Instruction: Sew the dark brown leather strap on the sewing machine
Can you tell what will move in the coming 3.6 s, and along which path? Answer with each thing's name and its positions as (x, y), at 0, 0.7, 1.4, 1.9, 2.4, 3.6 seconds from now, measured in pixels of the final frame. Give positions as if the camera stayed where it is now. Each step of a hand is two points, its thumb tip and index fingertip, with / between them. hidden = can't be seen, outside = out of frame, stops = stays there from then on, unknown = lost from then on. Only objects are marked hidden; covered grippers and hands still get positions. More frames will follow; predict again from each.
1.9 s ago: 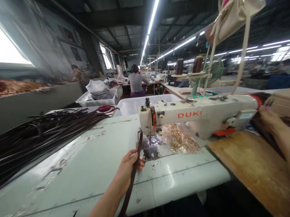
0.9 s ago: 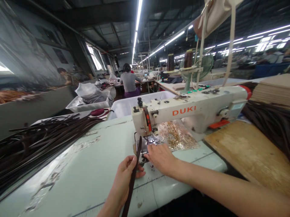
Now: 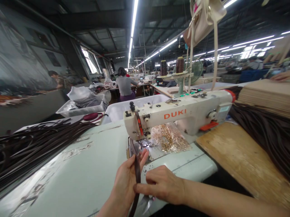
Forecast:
dark brown leather strap: (138, 174) (138, 171) (142, 165) (137, 167) (143, 165) (143, 160)
pink-handled scissors: (148, 203) (148, 201) (147, 180) (142, 171) (146, 171) hidden
left hand: (136, 156)/(140, 151) (136, 152)/(139, 151) (124, 163)/(124, 154) (139, 155)/(140, 147) (136, 154)/(137, 147) (142, 173)/(143, 152)
right hand: (145, 191)/(138, 191) (144, 184)/(140, 186) (149, 174)/(140, 173) (146, 167)/(140, 165) (149, 164)/(145, 164) (152, 173)/(156, 172)

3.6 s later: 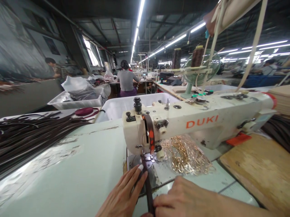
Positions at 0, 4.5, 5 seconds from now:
dark brown leather strap: (148, 188) outside outside
left hand: (146, 209)/(149, 174) outside/(141, 183) outside/(149, 183)
right hand: outside/(169, 215) (242, 216)/outside unknown

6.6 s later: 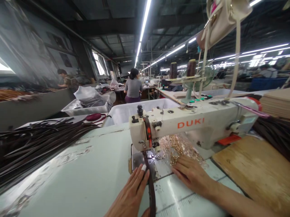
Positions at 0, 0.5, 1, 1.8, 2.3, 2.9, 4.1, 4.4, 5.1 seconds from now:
dark brown leather strap: (151, 184) (152, 189) (153, 191) (156, 200) (156, 202) (156, 201) (156, 204) (157, 205) (160, 206)
left hand: (143, 202)/(150, 171) (149, 216)/(149, 176) (151, 215)/(149, 175) (150, 212)/(150, 174) (151, 212)/(151, 174) (152, 212)/(152, 174) (154, 215)/(152, 174) stops

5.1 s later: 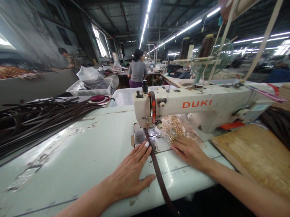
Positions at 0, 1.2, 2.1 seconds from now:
dark brown leather strap: (158, 171) (152, 154) (148, 136)
left hand: (152, 177)/(153, 149) (150, 170)/(153, 151) (143, 138)/(148, 137)

